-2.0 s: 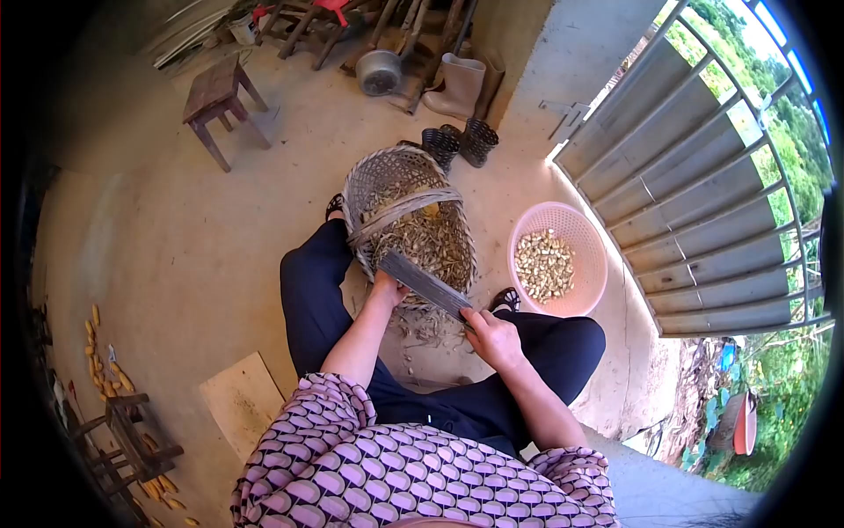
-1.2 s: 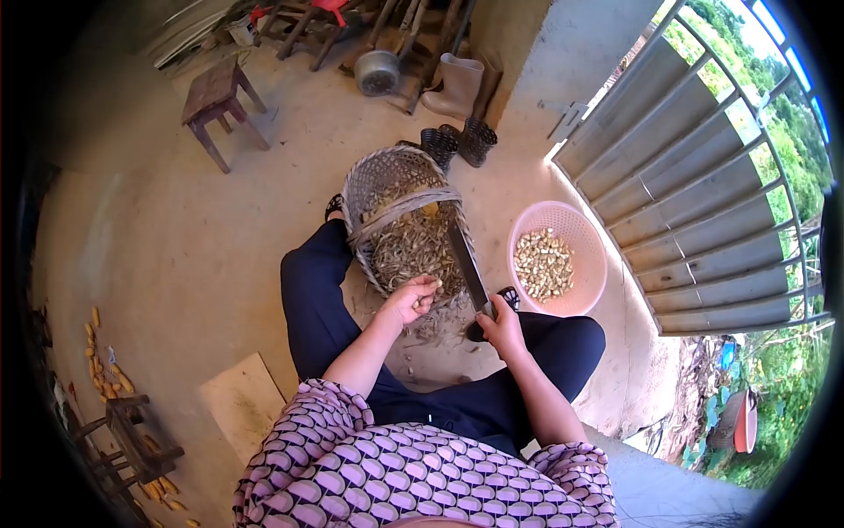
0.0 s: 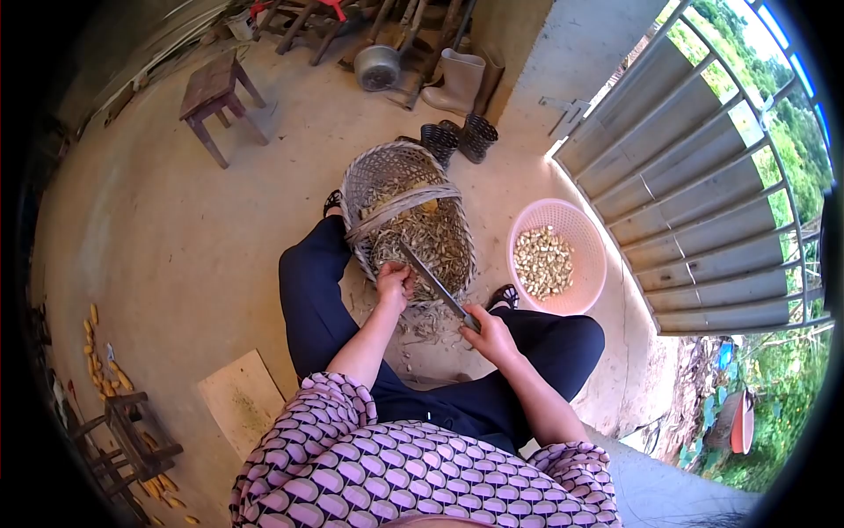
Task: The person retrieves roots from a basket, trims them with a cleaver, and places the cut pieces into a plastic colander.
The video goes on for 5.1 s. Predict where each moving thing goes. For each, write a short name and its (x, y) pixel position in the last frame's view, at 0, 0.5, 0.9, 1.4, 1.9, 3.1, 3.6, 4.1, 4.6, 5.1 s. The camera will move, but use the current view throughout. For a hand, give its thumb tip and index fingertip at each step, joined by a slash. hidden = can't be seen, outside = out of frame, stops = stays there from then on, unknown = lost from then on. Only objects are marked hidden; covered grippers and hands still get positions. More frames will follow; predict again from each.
steel cleaver: (437, 284) (434, 286) (461, 271) (448, 282) (470, 287) (471, 276) (452, 275) (427, 287) (467, 277) (451, 280)
small root piece: (402, 265) (405, 271) (435, 288) (520, 249) hidden hidden hidden hidden hidden hidden
small root piece: hidden hidden hidden hidden hidden (429, 251) (420, 272) (397, 272) (427, 267) (410, 278)
left hand: (407, 267)/(402, 267) (412, 273)/(406, 272) (431, 281)/(435, 275) (523, 221)/(525, 224) (429, 200)/(430, 197) (428, 252)/(428, 247) (421, 274)/(419, 266) (404, 278)/(402, 264) (423, 275)/(426, 259) (408, 272)/(409, 267)
right hand: (463, 330)/(467, 309) (461, 331)/(464, 310) (470, 321)/(477, 303) (465, 336)/(472, 319) (480, 333)/(483, 316) (480, 323)/(483, 308) (476, 326)/(482, 307) (468, 333)/(467, 318) (479, 320)/(487, 303) (468, 327)/(473, 310)

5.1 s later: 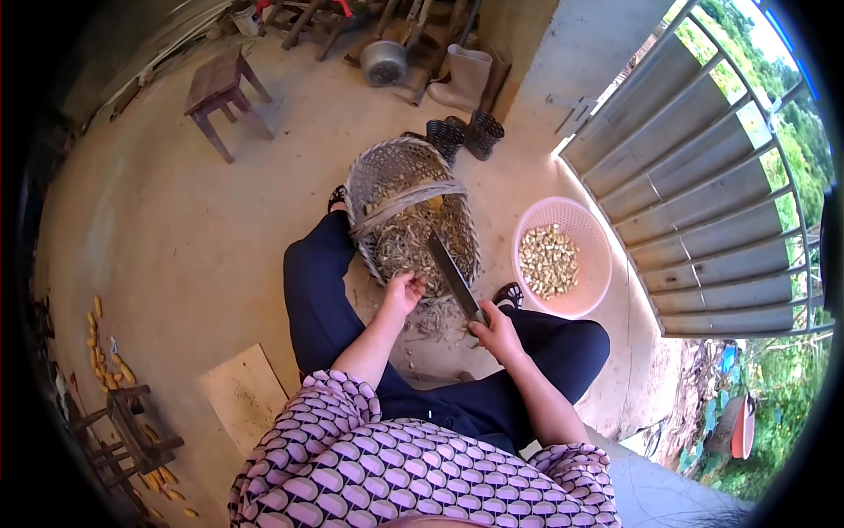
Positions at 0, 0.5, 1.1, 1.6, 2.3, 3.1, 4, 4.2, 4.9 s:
steel cleaver: (455, 277) (454, 274) (441, 284) (425, 288) (427, 287) (478, 275) (473, 262) (477, 264) (462, 280)
small root piece: hidden hidden hidden hidden hidden hidden hidden (408, 251) (426, 286)
left hand: (412, 269)/(412, 264) (409, 263)/(410, 262) (406, 261)/(409, 263) (392, 266)/(402, 266) (403, 269)/(408, 270) (405, 239)/(405, 239) (413, 259)/(412, 257) (410, 256)/(404, 248) (426, 279)/(426, 281)
right hand: (471, 326)/(476, 308) (472, 323)/(477, 306) (468, 328)/(472, 307) (467, 334)/(465, 315) (470, 329)/(465, 314) (484, 321)/(489, 306) (484, 308)/(488, 291) (485, 314)/(488, 299) (477, 325)/(481, 315)

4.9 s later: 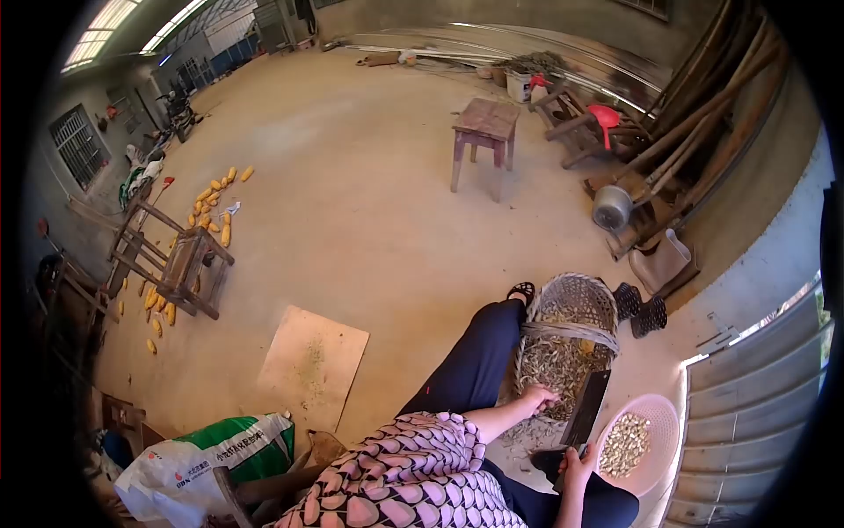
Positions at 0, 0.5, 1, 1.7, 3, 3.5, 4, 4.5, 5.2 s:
steel cleaver: (585, 412) (559, 403) (565, 407) (558, 399) (578, 408) (579, 395) (590, 397) (563, 397) (588, 406)
small root piece: (551, 400) (543, 392) (550, 386) (539, 377) (568, 397) (561, 395) (557, 391) (545, 384) (567, 422)
left hand: (555, 395)/(554, 396) (548, 388)/(548, 387) (550, 382)/(550, 381) (548, 378)/(549, 376) (563, 397)/(564, 393) (561, 391)/(558, 391) (559, 390)/(559, 390) (550, 391)/(549, 389) (571, 422)/(573, 419)
right hand: (570, 449)/(577, 444) (554, 449)/(562, 438) (556, 450)/(566, 440) (561, 447)/(571, 433) (567, 445)/(579, 436) (562, 441)/(576, 430) (568, 437)/(582, 426) (559, 445)/(572, 431) (563, 441)/(576, 433)

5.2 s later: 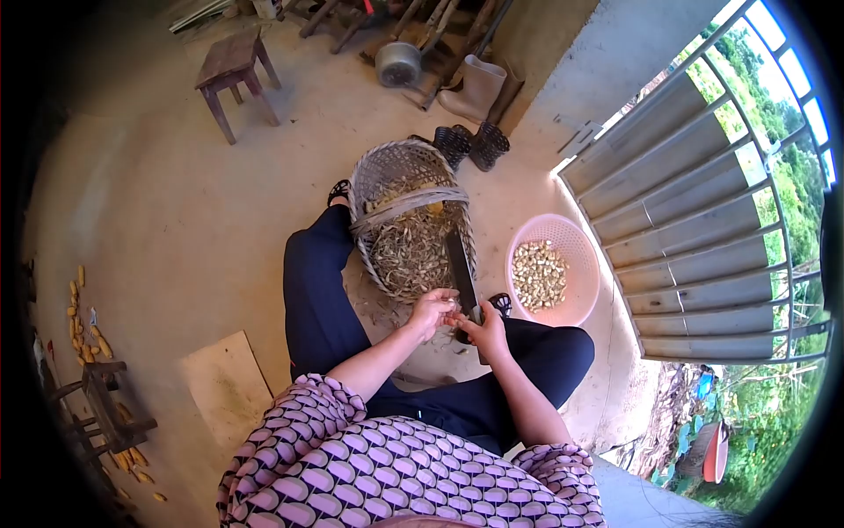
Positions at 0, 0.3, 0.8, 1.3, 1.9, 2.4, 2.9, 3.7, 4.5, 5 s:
steel cleaver: (463, 275) (464, 264) (453, 274) (485, 273) (485, 264) (483, 275) (481, 282) (480, 272) (438, 285) (426, 293)
small root piece: (452, 302) (457, 311) (414, 291) hidden hidden hidden hidden hidden hidden hidden
small root piece: hidden hidden hidden hidden hidden hidden hidden (431, 263) (409, 273) (393, 275)
left hand: (455, 301)/(456, 296) (463, 309)/(459, 309) (417, 285)/(420, 284) (432, 267)/(430, 256) (404, 280)/(408, 282) (399, 269)/(404, 251) (431, 251)/(432, 250) (428, 269)/(428, 264) (422, 282)/(422, 280) (402, 271)/(403, 265)
right hand: (461, 325)/(471, 307) (458, 322)/(480, 297) (461, 326)/(471, 311) (485, 320)/(492, 308) (487, 308)/(492, 298) (485, 321)/(490, 309) (485, 327)/(490, 314) (483, 318)/(490, 303) (472, 338)/(476, 320) (467, 341)/(467, 324)

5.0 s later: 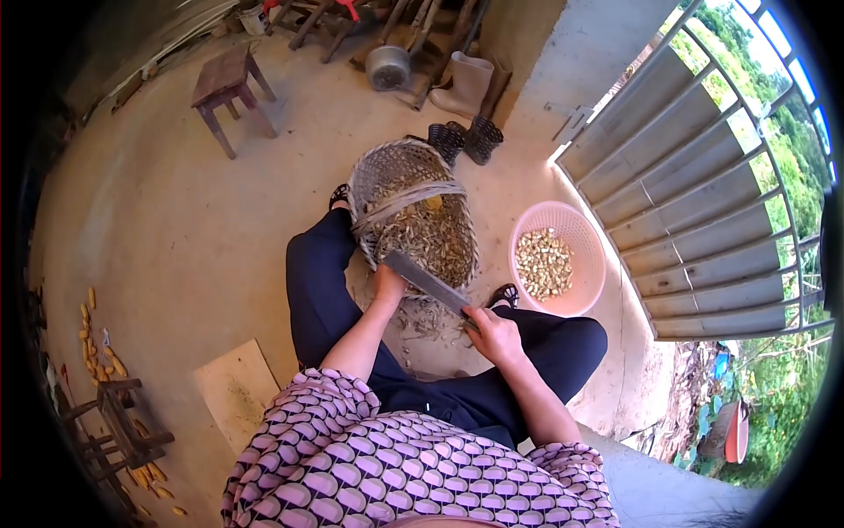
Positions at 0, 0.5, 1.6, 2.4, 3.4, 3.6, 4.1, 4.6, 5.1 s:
steel cleaver: (427, 284) (430, 281) (430, 280) (462, 268) (444, 272) (456, 263) (439, 272) (468, 264) (567, 239)
small root piece: (396, 271) (396, 269) (398, 267) (417, 272) (422, 268) (417, 264) (409, 269) (423, 281) hidden
left hand: (404, 266)/(405, 260) (403, 266)/(402, 263) (403, 267)/(404, 264) (412, 261)/(422, 257) (420, 269)/(416, 267) (415, 266)/(413, 261) (411, 262)/(407, 263) (422, 272)/(432, 265) (517, 253)/(516, 254)
right hand: (472, 329)/(470, 311) (472, 327)/(471, 309) (471, 327)/(470, 309) (476, 315)/(482, 298) (467, 321)/(471, 304) (472, 317)/(478, 302) (465, 324)/(468, 308) (477, 312)/(481, 299) (535, 296)/(548, 286)

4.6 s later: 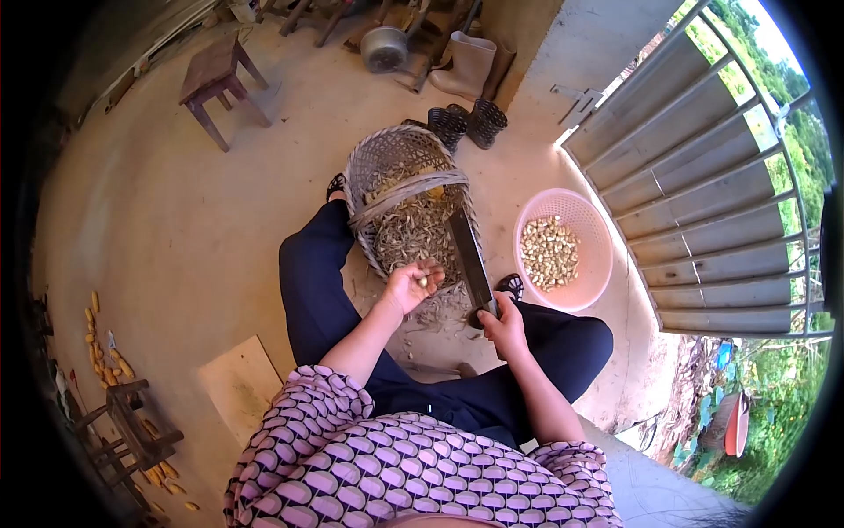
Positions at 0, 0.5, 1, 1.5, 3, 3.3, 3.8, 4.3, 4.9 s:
steel cleaver: (471, 263) (576, 238) (544, 240) (524, 241) (507, 249) (510, 238) (465, 260) (427, 283) (431, 279)
small root piece: hidden hidden hidden hidden hidden (450, 243) (433, 249) (400, 267) (405, 266)
left hand: (422, 271)/(432, 262) (522, 250)/(522, 249) (437, 242)/(437, 236) (458, 269)/(453, 244) (451, 250)/(446, 245) (448, 240)/(450, 242) (429, 246)/(431, 243) (401, 250)/(405, 248) (408, 261)/(409, 254)
right hand: (479, 314)/(484, 300) (541, 299)/(555, 288) (525, 296)/(538, 282) (514, 290)/(525, 280) (505, 294)/(512, 283) (505, 285)/(513, 274) (484, 317)/(490, 296) (472, 334)/(470, 314) (471, 330)/(470, 311)

